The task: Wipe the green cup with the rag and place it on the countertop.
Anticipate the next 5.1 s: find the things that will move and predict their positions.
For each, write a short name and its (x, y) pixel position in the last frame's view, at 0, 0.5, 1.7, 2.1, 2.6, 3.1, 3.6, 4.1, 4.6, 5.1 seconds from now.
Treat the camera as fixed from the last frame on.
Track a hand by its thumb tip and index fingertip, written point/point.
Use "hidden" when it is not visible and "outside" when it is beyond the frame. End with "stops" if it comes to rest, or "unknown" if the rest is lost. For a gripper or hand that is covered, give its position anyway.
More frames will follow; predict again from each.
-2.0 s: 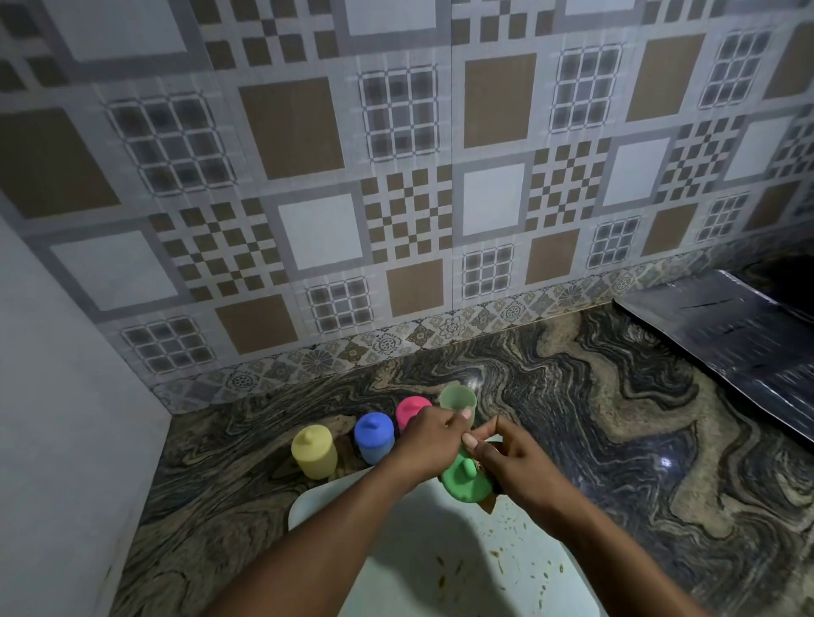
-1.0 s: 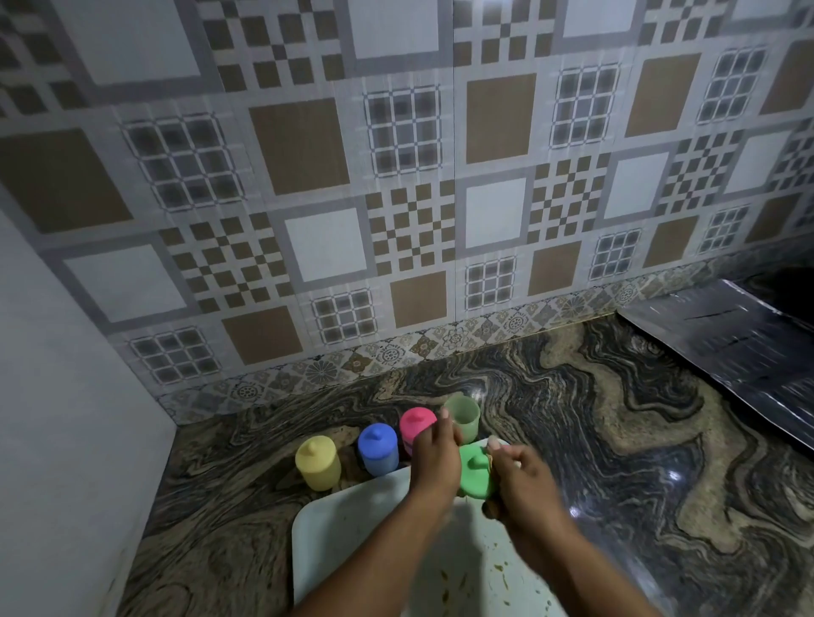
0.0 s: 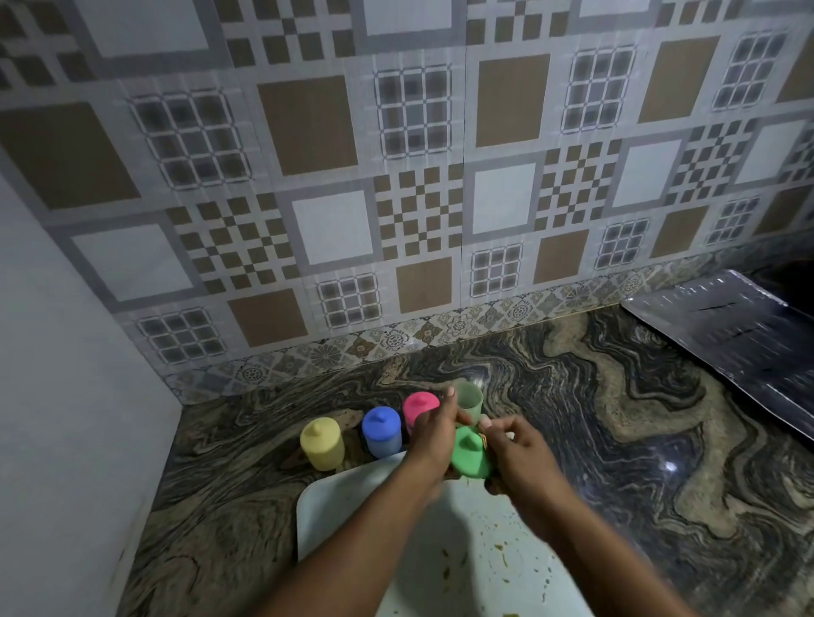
green cup lid: (472, 452) (469, 449) (456, 434) (474, 424) (463, 419) (453, 387) (469, 393) stops
yellow-orange rag: hidden hidden hidden hidden (511, 435) (504, 437) (499, 440) (497, 449) (502, 455) (494, 462)
left hand: (451, 388)/(472, 425) (447, 380)/(467, 422) (421, 384)/(441, 402) (478, 424)/(474, 404) (458, 408)/(455, 405) (447, 378)/(444, 375) (469, 384)/(463, 376) (474, 390)/(469, 380) (476, 392)/(472, 379) (471, 400)/(465, 364)
right hand: (481, 418)/(485, 437) (479, 413)/(484, 431) (476, 420)/(474, 433) (493, 400)/(496, 414) (530, 412)/(512, 429) (510, 420)/(497, 419) (506, 424)/(496, 425) (509, 432)/(492, 437) (516, 431)/(501, 438) (502, 449)/(487, 448)

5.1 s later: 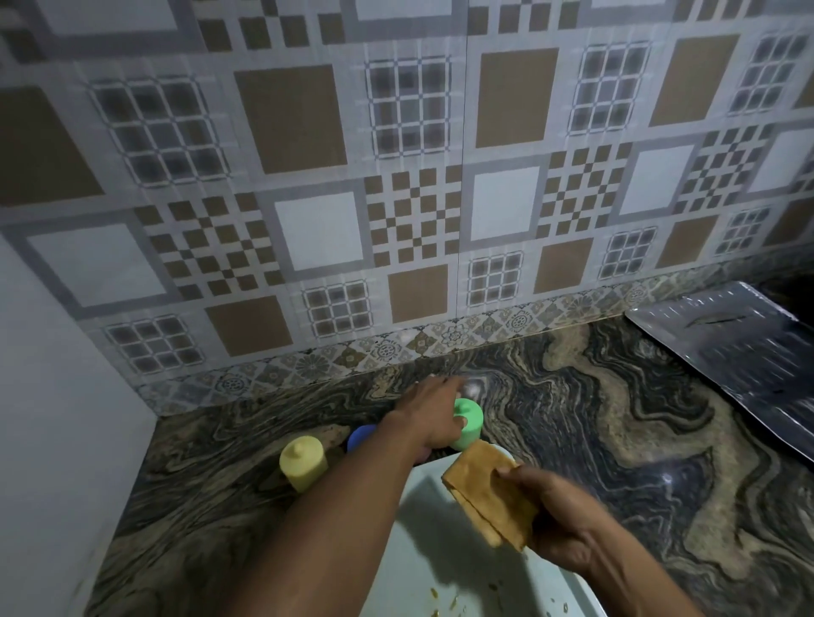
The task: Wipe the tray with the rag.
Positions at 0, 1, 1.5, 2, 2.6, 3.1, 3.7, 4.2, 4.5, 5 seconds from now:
yellow-orange rag: (490, 494) (333, 498) (324, 547) outside (324, 611) outside (401, 559) outside (348, 529) outside
left hand: (465, 420)/(461, 380) (278, 551)/(275, 572) (280, 550)/(277, 563) (278, 549)/(276, 563) (278, 587)/outside (278, 584)/outside (319, 607)/(324, 566) (318, 613)/(326, 567) (319, 612)/(327, 571) (325, 606)/(326, 561)
right hand: (498, 479)/(482, 477) (343, 501)/(351, 513) (343, 585)/(311, 559) outside outside outside (431, 602)/(394, 571) outside (381, 545)/(348, 531) outside

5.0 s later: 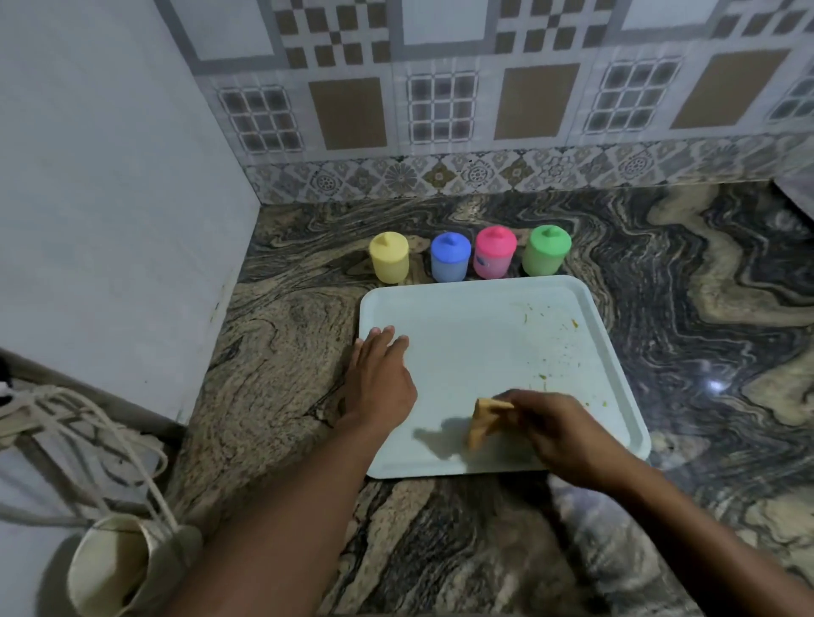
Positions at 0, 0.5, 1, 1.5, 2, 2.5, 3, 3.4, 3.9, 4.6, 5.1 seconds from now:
yellow-orange rag: (487, 421) (520, 311) (535, 453) (551, 318) (565, 451) (567, 314) (600, 397) (500, 398) (558, 452) (503, 396) (591, 443)
left hand: (399, 358)/(401, 332) (475, 356)/(459, 319) stops
right hand: (514, 419)/(487, 413) (531, 340)/(510, 318) (574, 465)/(542, 454) (563, 349)/(541, 327) (608, 472)/(574, 450) (561, 331)/(569, 337) (602, 392)/(611, 413) (531, 412)/(505, 399) (590, 466)/(562, 457) (517, 433)/(494, 415) (622, 447)/(605, 441)

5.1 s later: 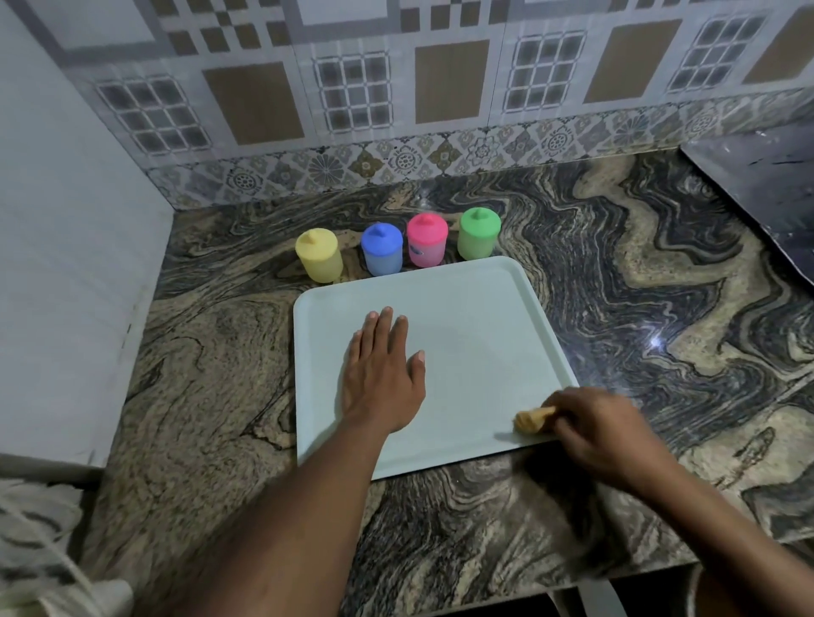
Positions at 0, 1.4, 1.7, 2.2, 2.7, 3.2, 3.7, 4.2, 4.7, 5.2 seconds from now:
yellow-orange rag: (534, 420) (556, 366) (402, 340) (312, 325) (305, 418) (366, 278) (448, 282) (507, 256) (570, 399) (481, 451)
left hand: (415, 352)/(398, 316) (405, 335)/(390, 309) (284, 332)/(294, 341) (275, 308)/(301, 346) (305, 319)/(293, 334) (308, 315)/(278, 331) (301, 317)/(284, 327) (361, 321)/(329, 291) (469, 359)/(442, 314) (404, 391)/(392, 339)
right hand: (562, 420)/(547, 416) (570, 347)/(565, 340) (417, 346)/(397, 325) (323, 367)/(310, 347) (317, 468)/(299, 444) (388, 311)/(360, 285) (473, 319)/(441, 294) (530, 289)/(512, 260) (578, 468)/(552, 429) (467, 530)/(462, 464)

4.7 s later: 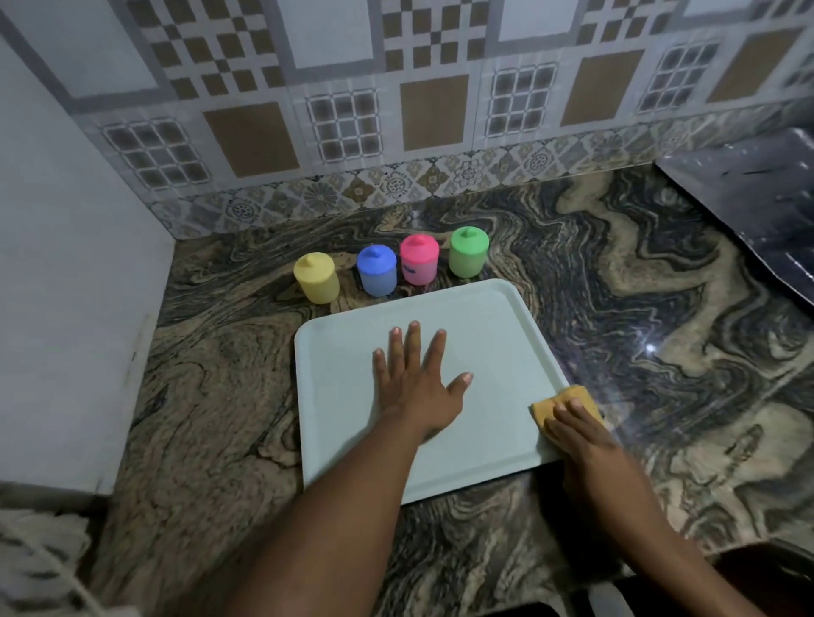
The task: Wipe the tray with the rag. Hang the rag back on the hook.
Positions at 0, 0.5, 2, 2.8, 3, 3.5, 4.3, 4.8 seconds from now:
yellow-orange rag: (565, 407) (483, 459) (296, 230) (225, 168) (166, 139) outside outside outside
left hand: (465, 373)/(438, 330) (403, 407)/(390, 357) (247, 152)/(262, 193) outside/(50, 52) outside unknown
right hand: (576, 475)/(549, 438) (472, 543)/(464, 476) (235, 207)/(243, 273) outside outside unknown

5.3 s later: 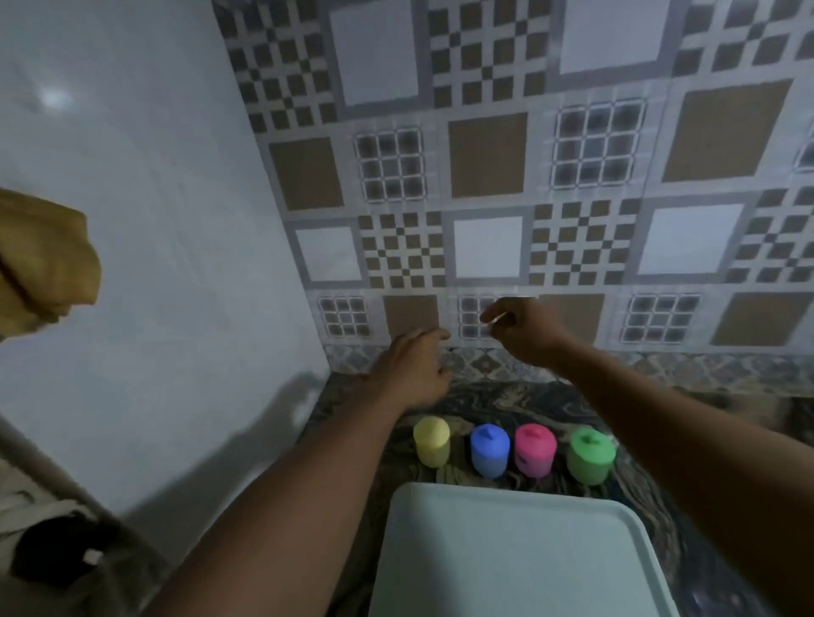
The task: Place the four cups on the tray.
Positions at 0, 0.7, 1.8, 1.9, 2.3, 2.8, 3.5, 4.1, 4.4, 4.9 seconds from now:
green cup lid: (593, 444) (593, 444) (593, 444) (593, 444) (587, 446) (581, 448) (591, 459) (608, 520) (615, 516) (631, 533)
green cup: (589, 466) (589, 466) (589, 466) (589, 466) (589, 466) (580, 461) (593, 489) (609, 533) (617, 532) (629, 560)
yellow lidded cup: (432, 440) (445, 441) (428, 508) (428, 507) (417, 510) stops
blue lidded cup: (490, 450) (481, 447) (472, 509) (471, 509) (482, 513) stops
pink lidded cup: (534, 450) (534, 450) (534, 450) (534, 450) (534, 450) (545, 453) (546, 464) (563, 527) (565, 526) (560, 544)
left hand: (449, 364)/(448, 326) (447, 452)/(451, 417) (430, 535)/(436, 481) (432, 541)/(437, 481) (475, 459)/(473, 398) (544, 479)/(545, 422) (546, 495)/(547, 437) (561, 555)/(561, 494) (581, 558)/(568, 469) outside/(503, 562)
right hand: (496, 327)/(483, 319) (482, 465)/(477, 427) (468, 541)/(470, 489) (468, 545)/(469, 482) (539, 445)/(549, 395) (576, 475)/(576, 430) (584, 488)/(582, 441) (603, 552)/(604, 490) (599, 537)/(610, 478) outside/(570, 613)

